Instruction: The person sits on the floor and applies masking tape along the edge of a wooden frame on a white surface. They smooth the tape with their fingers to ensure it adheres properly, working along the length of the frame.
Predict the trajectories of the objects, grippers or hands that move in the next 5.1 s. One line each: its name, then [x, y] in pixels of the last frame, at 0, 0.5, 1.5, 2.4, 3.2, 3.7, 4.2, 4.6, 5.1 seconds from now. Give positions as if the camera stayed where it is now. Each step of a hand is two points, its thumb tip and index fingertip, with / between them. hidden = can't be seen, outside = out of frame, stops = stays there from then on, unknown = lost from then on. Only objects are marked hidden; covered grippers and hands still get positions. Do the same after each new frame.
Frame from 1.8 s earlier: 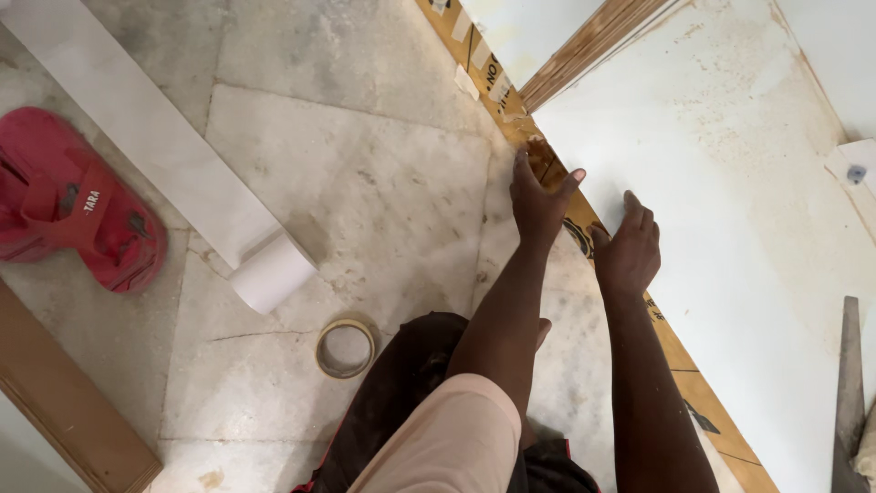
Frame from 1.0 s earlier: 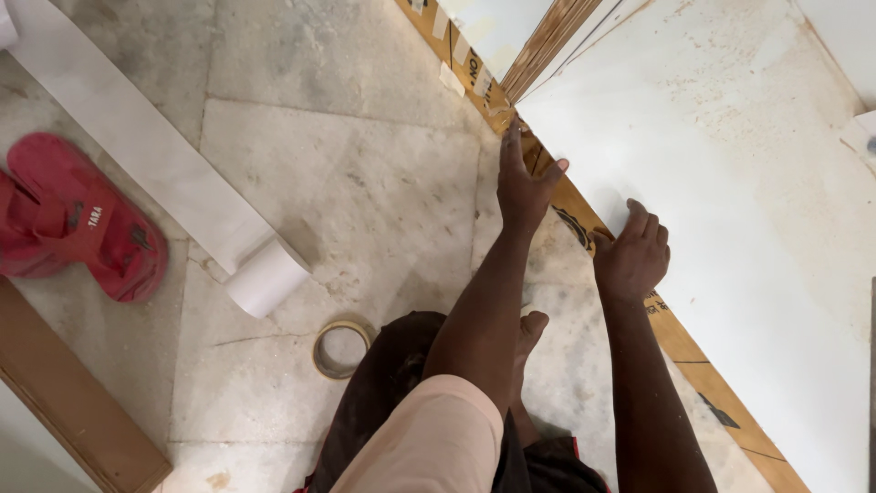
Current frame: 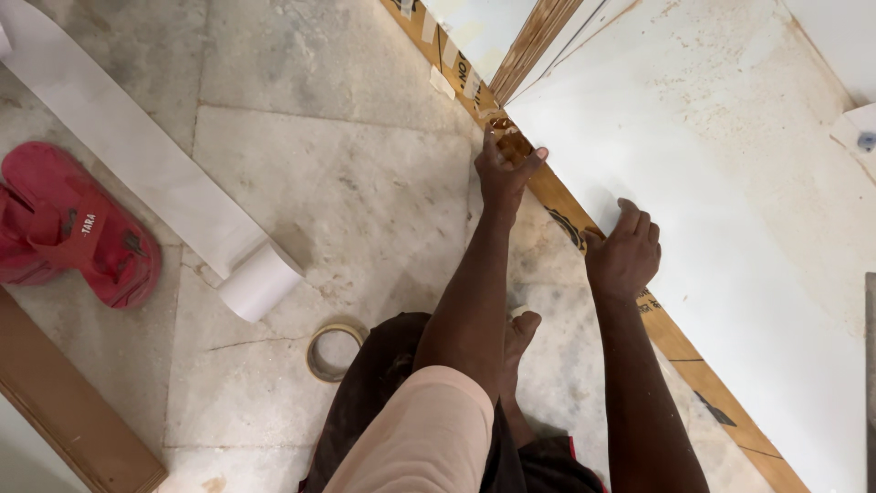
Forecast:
long gold laminate strip with printed film: [661, 326] [660, 326] [658, 320] [660, 323] [662, 332] [660, 334] [655, 337] [649, 336] [648, 350]
left hand: [541, 152]/[498, 123] [541, 150]/[501, 117] [532, 156]/[490, 137] [523, 162]/[486, 124] [518, 157]/[471, 134] [521, 158]/[478, 124] [519, 156]/[477, 120] [522, 157]/[481, 120] [550, 169]/[529, 142]
right hand: [584, 234]/[623, 203] [583, 235]/[622, 203] [583, 232]/[623, 202] [583, 231]/[623, 202] [578, 237]/[631, 189] [580, 237]/[633, 192] [578, 239]/[631, 197] [578, 241]/[631, 200] [609, 263]/[649, 236]

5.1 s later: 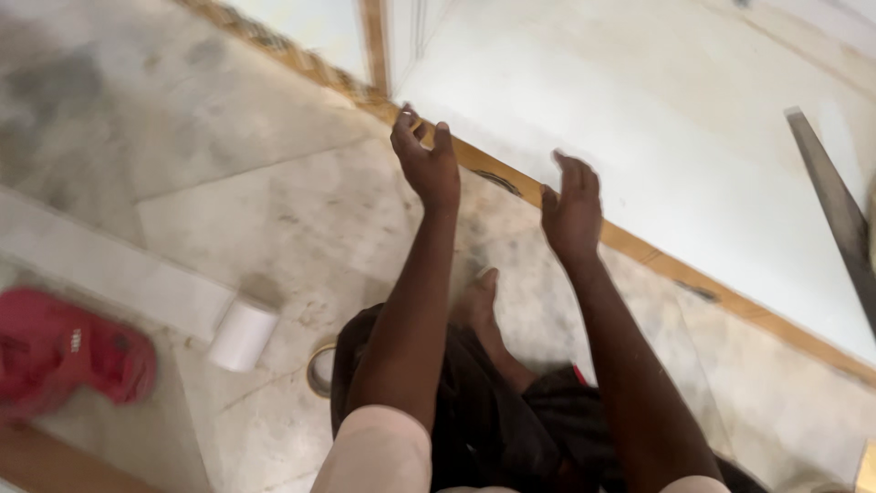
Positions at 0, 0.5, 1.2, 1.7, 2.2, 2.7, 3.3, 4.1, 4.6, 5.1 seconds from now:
long gold laminate strip with printed film: [630, 245] [630, 245] [630, 245] [630, 245] [630, 245] [630, 245] [630, 245] [630, 245] [650, 287] [632, 263]
left hand: [449, 128]/[420, 111] [637, 316]/[638, 300] [650, 352]/[653, 330] [657, 343]/[651, 303] [656, 316]/[652, 284] [603, 239]/[616, 214] [610, 296]/[584, 263] [555, 247]/[552, 232] [579, 218]/[558, 206] [578, 223]/[562, 197]
right hand: [540, 191]/[562, 151] [665, 300]/[652, 275] [664, 309]/[653, 290] [660, 307]/[657, 287] [657, 313]/[656, 293] [625, 316]/[601, 276] [716, 333]/[757, 316] [763, 386]/[770, 397] [821, 422]/[816, 410] [747, 349]/[743, 322]

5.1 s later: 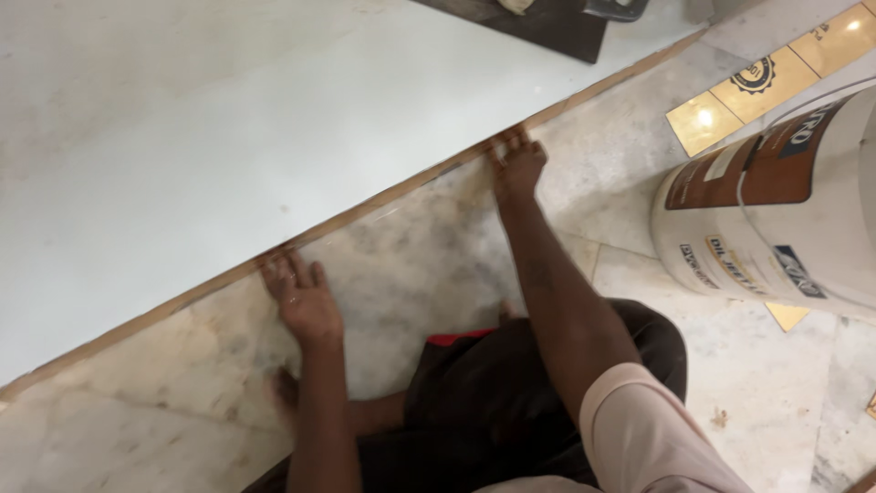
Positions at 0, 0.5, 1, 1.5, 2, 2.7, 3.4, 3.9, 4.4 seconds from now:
long gold laminate strip with printed film: [390, 196] [390, 185] [387, 204] [373, 202] [338, 207] [340, 204] [338, 193] [328, 194] [327, 188]
left hand: [283, 272]/[259, 254] [265, 286]/[262, 264] [320, 272]/[345, 246] [268, 284]/[313, 245] [195, 299]/[236, 272] [119, 346]/[134, 329] [145, 321]/[136, 332] [86, 334]/[99, 357] [93, 325]/[89, 352]
right hand: [537, 141]/[513, 123] [288, 287]/[294, 247] [365, 228]/[331, 195] [329, 236]/[295, 195] [270, 268]/[213, 223] [278, 271]/[222, 237] [273, 263]/[215, 237] [277, 264]/[214, 237] [287, 257]/[218, 220]

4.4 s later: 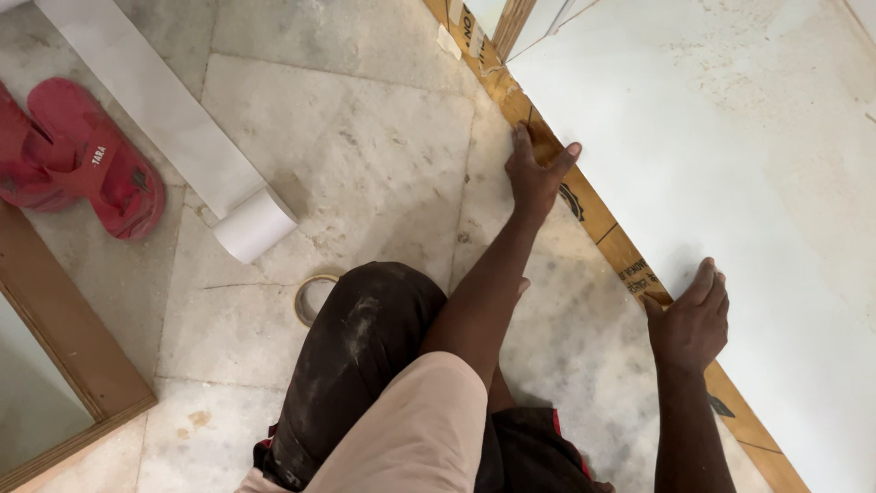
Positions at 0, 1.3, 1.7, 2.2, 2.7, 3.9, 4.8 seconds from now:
left hand: [580, 146]/[520, 123] [516, 113]/[495, 73] [512, 113]/[493, 83] [525, 121]/[505, 69] [519, 114]/[495, 72] [552, 99]/[495, 93] [553, 114]/[493, 105]

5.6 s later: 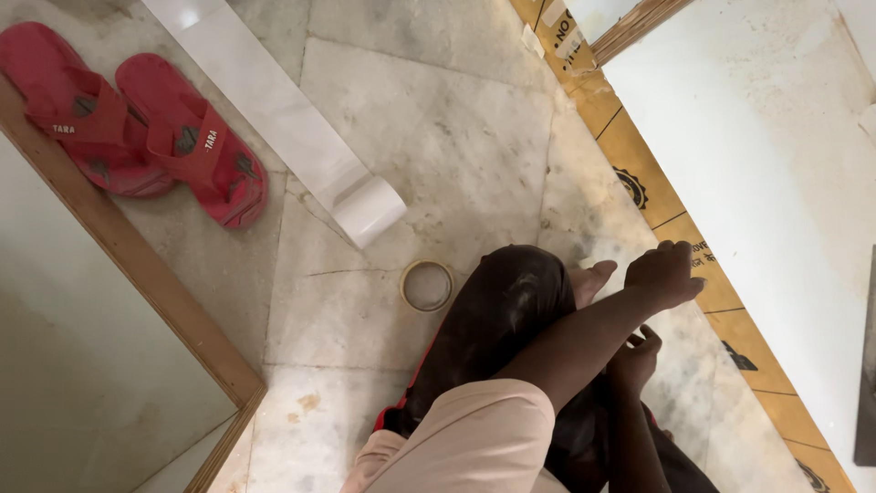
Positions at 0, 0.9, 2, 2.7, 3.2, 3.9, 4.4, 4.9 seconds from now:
long gold laminate strip with printed film: [720, 301] [720, 301] [738, 280] [752, 243] [756, 256] [744, 283] [766, 267] [764, 290]
left hand: [703, 285]/[682, 262] [620, 188]/[605, 179] [598, 131]/[584, 90] [568, 96]/[560, 89] [585, 96]/[566, 87] [583, 102]/[557, 91] [603, 102]/[565, 89] [593, 113]/[562, 92]
right hand: [613, 327]/[641, 329] [623, 333]/[596, 352] [591, 295]/[587, 289] [599, 104]/[643, 80] [624, 150]/[671, 128] [654, 230]/[700, 216] [624, 174]/[684, 151] [675, 252]/[724, 239]

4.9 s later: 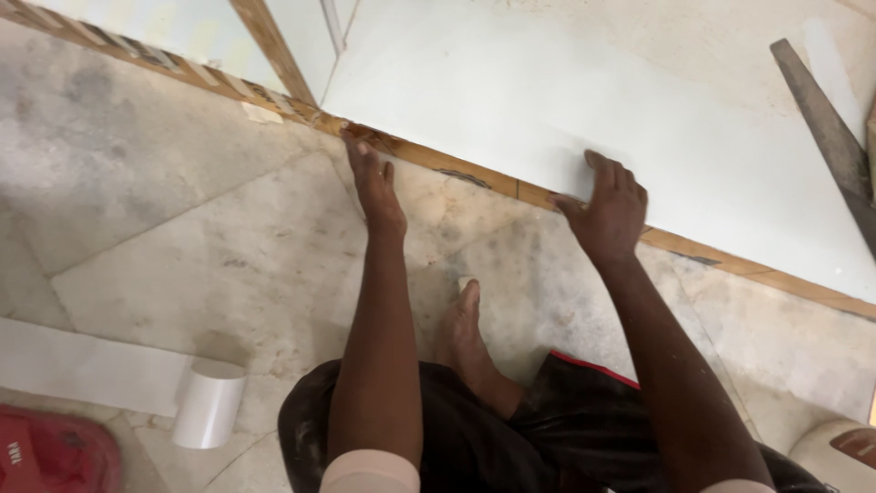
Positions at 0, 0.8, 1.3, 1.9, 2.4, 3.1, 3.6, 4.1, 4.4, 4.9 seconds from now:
long gold laminate strip with printed film: [623, 229] [601, 231] [601, 231] [597, 232] [583, 234] [593, 239] [577, 230] [572, 231] [567, 229] [574, 235]
left hand: [364, 148]/[342, 133] [435, 168]/[354, 139] [444, 163]/[347, 139] [442, 161]/[346, 137] [432, 159]/[347, 138] [434, 158]/[349, 139] [418, 151]/[347, 137] [406, 151]/[347, 138] [392, 151]/[348, 137] [405, 152]/[345, 140]
right hand: [554, 201]/[590, 158] [397, 135]/[355, 122] [465, 151]/[422, 138] [482, 185]/[456, 165] [422, 160]/[392, 143] [419, 152]/[386, 140] [406, 157]/[382, 131] [380, 149]/[369, 87] [374, 143]/[371, 84] [374, 144]/[382, 75]

